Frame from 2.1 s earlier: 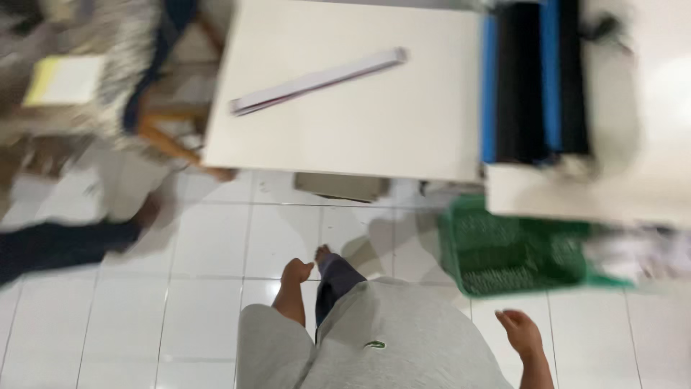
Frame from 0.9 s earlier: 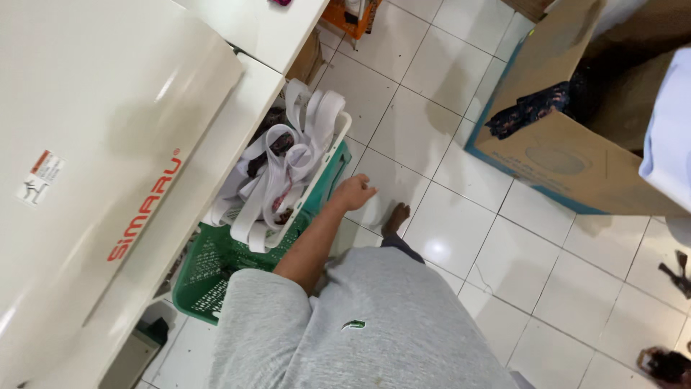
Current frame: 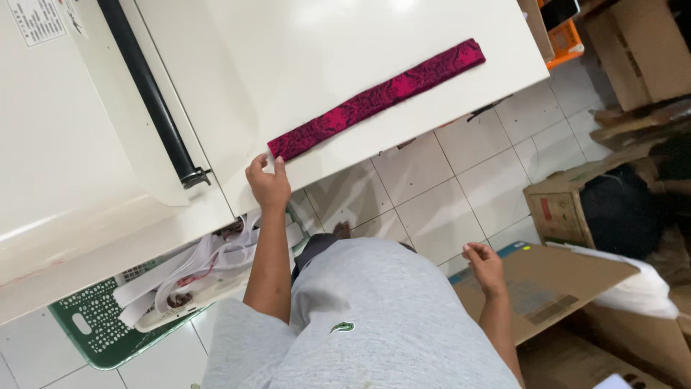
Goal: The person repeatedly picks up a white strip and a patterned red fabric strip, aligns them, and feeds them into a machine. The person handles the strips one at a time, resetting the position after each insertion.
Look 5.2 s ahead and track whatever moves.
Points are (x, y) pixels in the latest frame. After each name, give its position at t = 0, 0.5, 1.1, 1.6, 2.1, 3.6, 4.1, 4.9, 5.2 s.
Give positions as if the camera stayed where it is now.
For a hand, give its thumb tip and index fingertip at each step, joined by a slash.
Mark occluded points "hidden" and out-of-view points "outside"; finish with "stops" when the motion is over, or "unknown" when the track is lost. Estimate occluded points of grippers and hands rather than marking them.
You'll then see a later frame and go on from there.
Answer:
stack of red patterned fabric strips: (378, 98) (421, 109) (418, 99) (416, 135) stops
red patterned fabric strip: hidden hidden hidden (414, 97) (408, 70) (432, 42) stops
white strip: hidden hidden hidden hidden hidden (305, 234) (300, 240) (291, 241) (277, 239)
left hand: (279, 155)/(265, 154) (310, 151)/(306, 156) (403, 109)/(403, 97) (273, 121)/(272, 121) (360, 106)/(319, 97) (324, 216)/(317, 241) (321, 229)/(318, 243) (314, 234)/(314, 246) (288, 240)/(289, 240)
right hand: (463, 246)/(464, 243) (556, 77)/(553, 74) (428, 109)/(401, 86) (513, 68)/(515, 70) (450, 87)/(459, 45) unknown

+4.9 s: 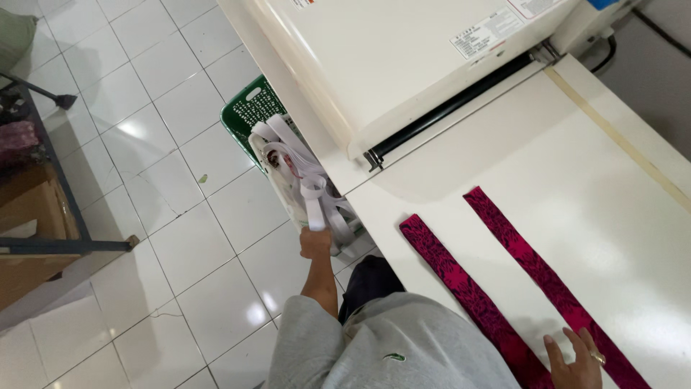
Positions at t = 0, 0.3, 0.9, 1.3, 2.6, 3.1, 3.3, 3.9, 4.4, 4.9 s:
red patterned fabric strip: (548, 281) (548, 281) (548, 281) (548, 281) (514, 298) (508, 291) (497, 284) (492, 282) (497, 287) (502, 276)
white strip: (314, 205) (316, 191) (429, 246) (507, 305) (574, 316) (570, 312) (568, 312) (570, 316) (572, 314) (570, 296)
left hand: (328, 226)/(315, 229) (319, 202)/(318, 203) (468, 287)/(469, 268) (485, 262)/(498, 263) (495, 208)/(485, 204) (490, 208)/(481, 203) (491, 209)/(483, 205) (494, 210)/(487, 207) (495, 205)/(488, 203) (523, 250)/(514, 216)
right hand: (542, 333)/(563, 326) (540, 348)/(557, 340) (508, 353)/(530, 322) (563, 373)/(565, 371) outside outside outside outside outside outside

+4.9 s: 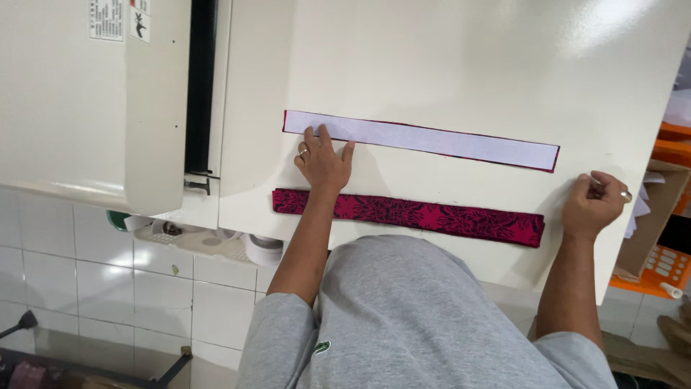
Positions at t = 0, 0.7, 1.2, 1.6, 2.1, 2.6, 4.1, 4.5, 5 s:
red patterned fabric strip: (419, 150) (346, 118) (327, 102) (316, 99) (306, 96) (287, 95) (279, 97) stops
white strip: (419, 138) (344, 106) (325, 90) (314, 88) (304, 84) (285, 83) (275, 83) stops
left hand: (351, 144)/(320, 127) (293, 97)/(247, 94) (282, 82)/(230, 82) (268, 79)/(221, 82) (271, 81)/(227, 81) (310, 133)/(295, 127) (252, 82)/(256, 87) (258, 84)/(257, 90) (258, 84)/(256, 89)
right hand: (584, 180)/(588, 178) (572, 183)/(580, 184) (573, 180)/(580, 181) (573, 179)/(580, 179) (570, 172)/(574, 171) (383, 88)/(390, 80) (356, 88)/(362, 80) (353, 83)/(359, 78) (345, 83)/(351, 75)

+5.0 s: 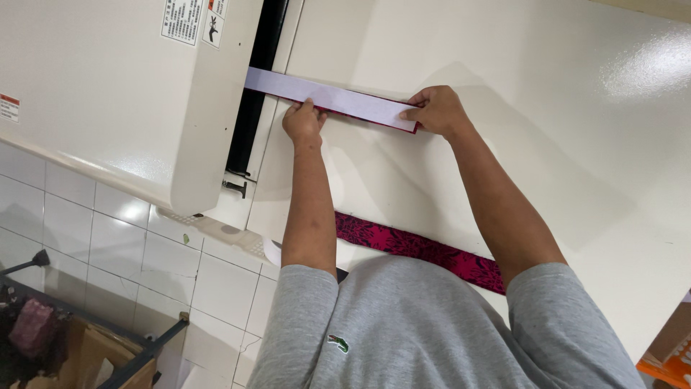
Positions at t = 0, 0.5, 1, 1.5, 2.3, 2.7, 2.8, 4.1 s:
red patterned fabric strip: (327, 111) (325, 107) (322, 104) (320, 102) (313, 103) (304, 104) (304, 104) (292, 97)
white strip: (327, 98) (325, 95) (322, 92) (320, 90) (313, 90) (304, 90) (304, 90) (291, 83)
left hand: (309, 97)/(305, 101) (308, 91)/(304, 97) (312, 93)/(305, 97) (352, 106)/(322, 89) (403, 140)/(367, 108) (401, 137)/(360, 109) (400, 136)/(359, 107) (379, 122)/(336, 97)
right hand: (404, 117)/(410, 108) (399, 106)/(404, 107) (391, 101)/(395, 104) (385, 103)/(392, 101) (562, 195)/(564, 198) (554, 194)/(557, 201) stops

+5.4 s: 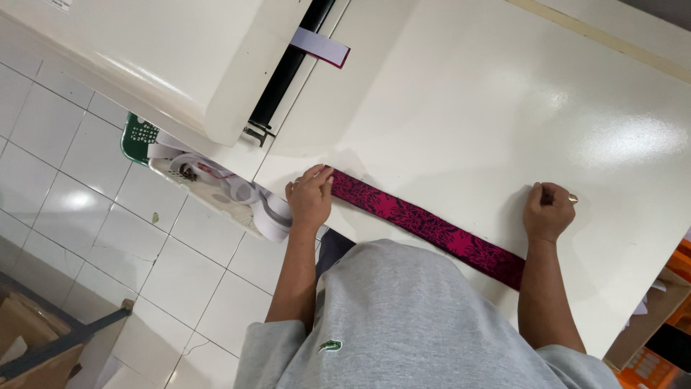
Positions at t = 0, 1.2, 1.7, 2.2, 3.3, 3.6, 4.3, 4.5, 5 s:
red patterned fabric strip: hidden (461, 177) (475, 169) (469, 173) stops
white strip: hidden hidden hidden hidden (221, 210) (262, 197) (430, 180) (467, 174) (479, 169)
left hand: (331, 177)/(332, 173) (364, 133)/(350, 125) (405, 158)/(379, 126) (289, 179)/(271, 175) (224, 239)/(233, 233) (278, 211)/(278, 201) (350, 148)/(359, 146) (358, 134)/(355, 133) (369, 131)/(362, 129)
right hand: (538, 185)/(542, 187) (585, 227)/(605, 220) (558, 226)/(589, 211) (636, 266)/(660, 276) (630, 284)/(650, 303) (548, 230)/(555, 219) (549, 226)/(547, 222) (579, 218)/(580, 216) (590, 213)/(589, 220)

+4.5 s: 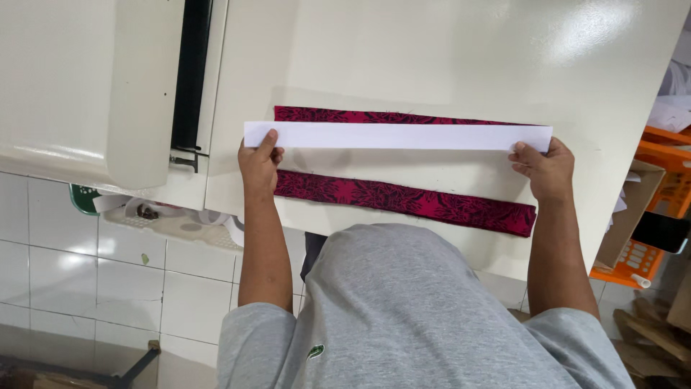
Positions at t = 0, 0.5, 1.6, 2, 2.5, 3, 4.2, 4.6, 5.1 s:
red patterned fabric strip: (399, 118) (399, 118) (413, 139) (412, 141) (413, 141) (408, 140) (326, 107) (298, 95) (287, 93)
white strip: (397, 136) (411, 125) (415, 127) (416, 129) (419, 128) (411, 128) (323, 93) (295, 81) (284, 78)
left hand: (272, 130)/(271, 129) (288, 120)/(282, 120) (287, 123)/(272, 123) (291, 125)/(273, 124) (292, 124)/(275, 122) (285, 125)/(269, 120) (252, 80)/(210, 74) (224, 58)/(182, 58) (216, 52)/(172, 54)
right hand: (521, 144)/(523, 142) (532, 135)/(534, 143) (532, 140)/(537, 144) (542, 140)/(543, 143) (544, 144)/(554, 146) (536, 139)/(553, 142) (553, 156)/(558, 151) stops

